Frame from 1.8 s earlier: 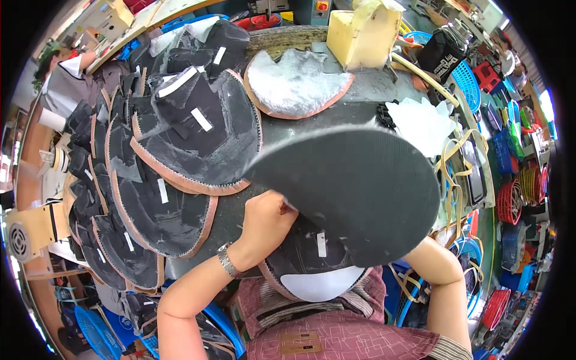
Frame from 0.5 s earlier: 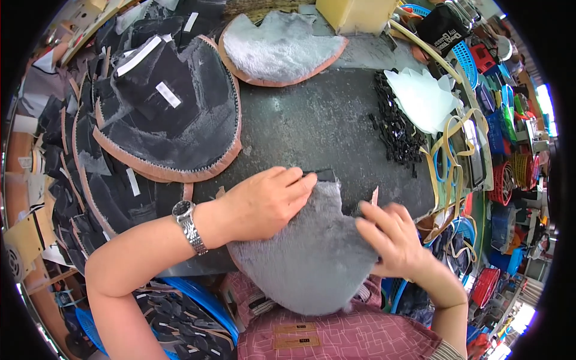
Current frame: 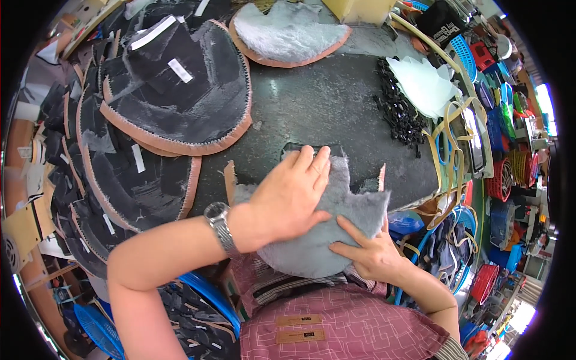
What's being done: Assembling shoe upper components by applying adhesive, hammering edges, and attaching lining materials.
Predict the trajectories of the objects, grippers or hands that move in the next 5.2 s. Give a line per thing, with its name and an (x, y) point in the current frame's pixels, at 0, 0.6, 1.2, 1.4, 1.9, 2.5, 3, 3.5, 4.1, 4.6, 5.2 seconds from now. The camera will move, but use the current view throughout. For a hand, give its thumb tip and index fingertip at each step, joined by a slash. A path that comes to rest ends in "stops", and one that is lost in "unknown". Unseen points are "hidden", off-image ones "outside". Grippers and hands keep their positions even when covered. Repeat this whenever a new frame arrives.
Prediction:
black shoe upper with gray fur lining: (311, 216) (308, 213) (293, 14) (297, 29) stops
black shoe upper with gray fur lining: (178, 85) (178, 85) (185, 87) (151, 107) (313, 157) (313, 157) (313, 157) (313, 157) (312, 187) (322, 190) (302, 207)
white crescent toe stiffener: hidden hidden hidden hidden hidden (433, 2) (329, 188) (306, 206) (308, 236) (318, 246) hidden
left hand: (322, 212)/(327, 165) (302, 249)/(323, 204) (146, 64)/(131, 53) (62, 121)/(53, 100) (397, 111)/(406, 98) (423, 29)/(419, 32) (287, 167)/(263, 109) (264, 188)/(267, 142) (279, 131)/(288, 107) (306, 196)/(324, 170) (275, 162)/(284, 145)
right hand: (357, 255)/(336, 248) (353, 248)/(336, 236) (329, 60)/(317, 30) (383, 63)/(383, 46) (424, 93)/(424, 73) (431, 110)/(430, 104) (376, 170)/(370, 171) (347, 191)/(352, 178) (358, 123)/(347, 120) (377, 158)/(363, 138) (332, 168)/(323, 150)

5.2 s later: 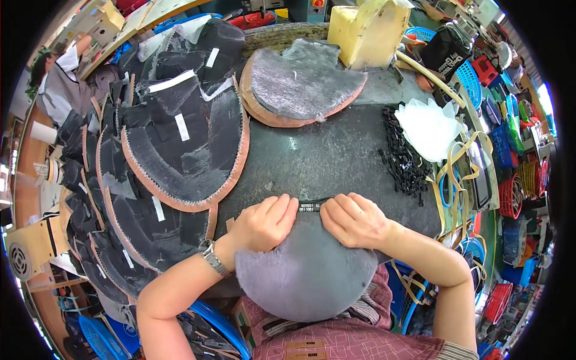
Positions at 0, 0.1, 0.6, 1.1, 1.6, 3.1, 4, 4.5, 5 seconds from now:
black shoe upper with gray fur lining: (308, 256) (308, 257) (306, 259) (311, 272) (314, 263) (310, 83) stops
black shoe upper with gray fur lining: (184, 141) (184, 141) (184, 141) (184, 141) (184, 141) (178, 192) (302, 211) stops
white crescent toe stiffener: hidden hidden hidden hidden hidden hidden (343, 254) (303, 251) (301, 255)
left hand: (284, 217)/(292, 202) (283, 217)/(291, 202) (278, 232)/(290, 214) (313, 239)/(324, 211) (325, 276)/(331, 232) (116, 180)/(103, 150) (306, 255)/(292, 187) (261, 249)/(253, 209) (291, 165)/(275, 142)
right hand: (337, 221)/(328, 206) (335, 224)/(327, 210) (353, 241)/(332, 215) (358, 298)/(336, 289) (357, 291)/(338, 277) (408, 114)/(407, 95) (365, 249)/(375, 233) (338, 243)/(344, 239) (323, 164)/(341, 165)

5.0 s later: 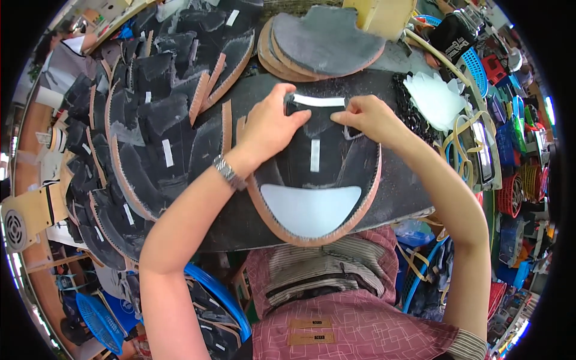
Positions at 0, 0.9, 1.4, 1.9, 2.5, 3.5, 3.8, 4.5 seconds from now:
black shoe upper with gray fur lining: (313, 166) (337, 200) (319, 220) (320, 211) (320, 233) (315, 217) (357, 18) (316, 18)
white crescent toe stiffener: (311, 210) (325, 249) hidden hidden hidden hidden hidden hidden
large white sheet: (171, 9) (171, 9) (171, 9) (171, 9) (171, 9) (171, 9) (171, 9) (203, 3)
left hand: (304, 113)/(290, 93) (312, 201)/(326, 165) (301, 180)/(303, 165) (295, 184)/(308, 168) (324, 210)/(335, 178) (331, 182)/(332, 160) (231, 98)/(225, 75) (244, 63)/(246, 38)
right hand: (335, 117)/(351, 122) (373, 198)/(362, 171) (344, 187)/(339, 171) (359, 204)/(345, 177) (367, 260)/(351, 246) (348, 256)/(334, 248) (431, 84)/(427, 56) outside

